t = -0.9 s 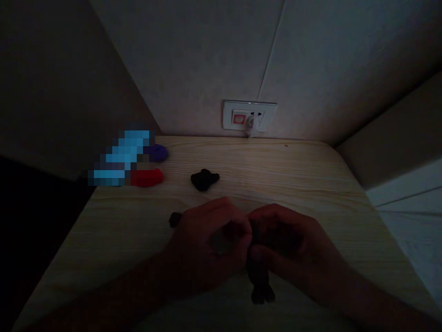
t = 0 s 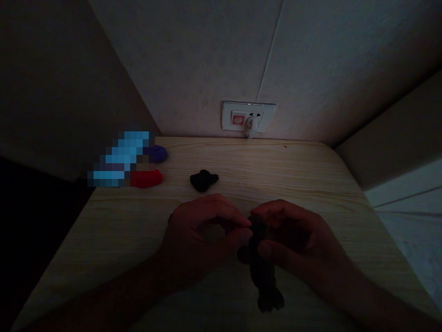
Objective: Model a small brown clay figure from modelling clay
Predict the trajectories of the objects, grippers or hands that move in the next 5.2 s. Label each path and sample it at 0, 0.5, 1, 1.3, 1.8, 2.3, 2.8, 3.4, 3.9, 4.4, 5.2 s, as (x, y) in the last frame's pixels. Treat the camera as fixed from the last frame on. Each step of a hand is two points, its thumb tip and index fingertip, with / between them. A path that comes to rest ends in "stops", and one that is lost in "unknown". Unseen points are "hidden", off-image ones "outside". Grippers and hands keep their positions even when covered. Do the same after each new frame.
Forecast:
brown clay figure: (263, 267) (262, 265) (265, 262) (262, 261) (260, 262) (253, 244) (250, 238) (252, 233) stops
small brown clay lump: (170, 219) (170, 219) (170, 219) (170, 219) (170, 219) (170, 219) (170, 219) (170, 219) (175, 209) (291, 16) hidden
thin wooden toothpick: hidden hidden (247, 216) (243, 214) (236, 210) (228, 206) (231, 204) (219, 210) (219, 210) hidden hidden
left hand: (250, 233)/(250, 230) (252, 232)/(250, 229) (241, 216)/(246, 218) (252, 227)/(246, 223) (248, 219)/(244, 219) (216, 197)/(224, 202) (221, 205)/(229, 208) (184, 216)/(180, 205) (186, 218)/(191, 211) (300, 11)/(297, 59) unknown
right hand: (254, 249)/(254, 221) (256, 246)/(253, 219) (260, 242)/(258, 215) (260, 239)/(255, 211) (258, 243)/(256, 213) (253, 226)/(255, 205) (250, 221)/(251, 204) (276, 186)/(267, 182) (279, 181)/(272, 178) unknown

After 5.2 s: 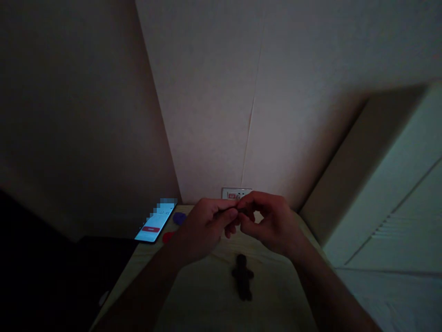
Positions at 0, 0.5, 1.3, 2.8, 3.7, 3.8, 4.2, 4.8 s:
small brown clay lump: (236, 209) (237, 205) (237, 212) (236, 199) (237, 194) (236, 197) stops
left hand: (241, 210)/(242, 226) (236, 206)/(241, 210) (232, 210)/(234, 214) (239, 201)/(234, 192) (244, 202)/(238, 192) (244, 206)/(236, 193) (240, 205)/(234, 191) (235, 203)/(239, 189)
right hand: (237, 218)/(238, 217) (233, 216)/(230, 206) (236, 226)/(243, 218) (231, 213)/(233, 199) (238, 202)/(241, 186) (235, 204)/(238, 191) (238, 195)/(238, 196) (237, 206)/(230, 199)

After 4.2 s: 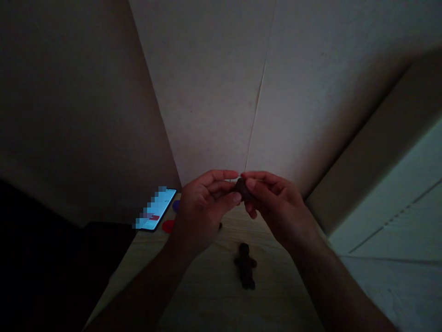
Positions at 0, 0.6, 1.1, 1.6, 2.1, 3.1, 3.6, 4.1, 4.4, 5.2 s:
left hand: (246, 193)/(238, 177) (241, 191)/(245, 175) (233, 182)/(241, 184) (239, 184)/(240, 185) (241, 181)/(239, 187) (241, 181)/(245, 192) (247, 188)/(244, 187) (250, 193)/(251, 194) (242, 187)/(243, 182) (237, 188)/(240, 187)
right hand: (245, 182)/(244, 183) (242, 194)/(234, 187) (243, 189)/(230, 181) (236, 198)/(235, 180) (244, 190)/(234, 191) (245, 197)/(245, 191) (240, 191)/(247, 185) (248, 179)/(251, 188) (234, 198)/(241, 179) (241, 189)/(240, 189)

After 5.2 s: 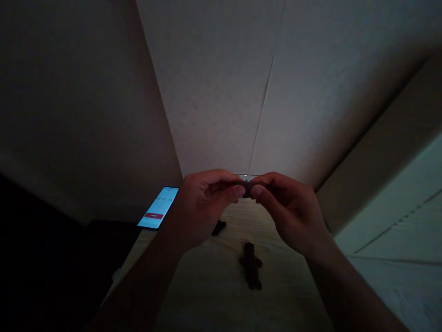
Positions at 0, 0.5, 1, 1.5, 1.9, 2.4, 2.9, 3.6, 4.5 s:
left hand: (246, 187)/(250, 186) (250, 189)/(257, 188) (254, 186)/(253, 183) (251, 187)/(251, 179) (249, 191)/(253, 187) (247, 183)/(251, 188) (248, 181)/(249, 193) (255, 184)/(257, 180) (251, 188)/(254, 183)
right hand: (250, 188)/(249, 188) (246, 201)/(239, 191) (255, 184)/(249, 179) (247, 193)/(243, 182) (249, 195)/(241, 188) (251, 194)/(259, 183) (244, 198)/(245, 193) (255, 187)/(261, 179) (257, 181)/(256, 195)

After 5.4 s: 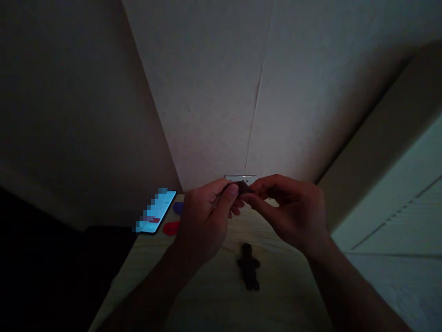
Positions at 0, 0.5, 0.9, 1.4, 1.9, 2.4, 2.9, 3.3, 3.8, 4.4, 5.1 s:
small brown clay lump: (242, 188) (239, 183) (242, 189) (241, 184) (243, 191) (243, 188) (238, 190) (244, 186) (248, 196) (246, 197) (248, 200)
left hand: (239, 185)/(247, 201) (247, 190)/(249, 196) (248, 194)/(242, 195) (243, 185)/(246, 178) (254, 195)/(254, 193) (241, 185)/(239, 180) (248, 193)/(251, 184) (240, 189)/(245, 192) (250, 193)/(245, 215) (248, 194)/(239, 218) (248, 202)/(241, 223)
right hand: (242, 199)/(248, 195) (238, 191)/(241, 183) (245, 184)/(239, 194) (244, 183)/(245, 194) (243, 194)/(244, 187) (248, 183)/(241, 184) (246, 184)/(245, 191) (244, 191)/(243, 184) (247, 207)/(243, 198) (243, 207)/(246, 201) (243, 211)/(251, 207)

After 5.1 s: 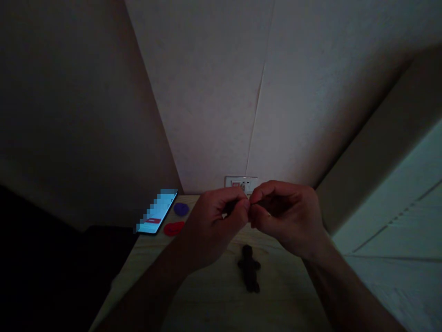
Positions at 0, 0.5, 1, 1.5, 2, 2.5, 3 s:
small brown clay lump: (249, 201) (236, 198) hidden hidden hidden hidden hidden
left hand: (248, 203)/(242, 224) (235, 193)/(230, 220) (231, 180)/(236, 189) (241, 203)/(230, 228) (231, 194)/(228, 224) (248, 216)/(249, 217) (240, 230)/(248, 221)
right hand: (244, 212)/(252, 209) (251, 195)/(254, 192) (248, 183)/(246, 183) (266, 173)/(263, 199) (266, 167)/(270, 201) (254, 175)/(250, 178) (254, 173)/(245, 175)

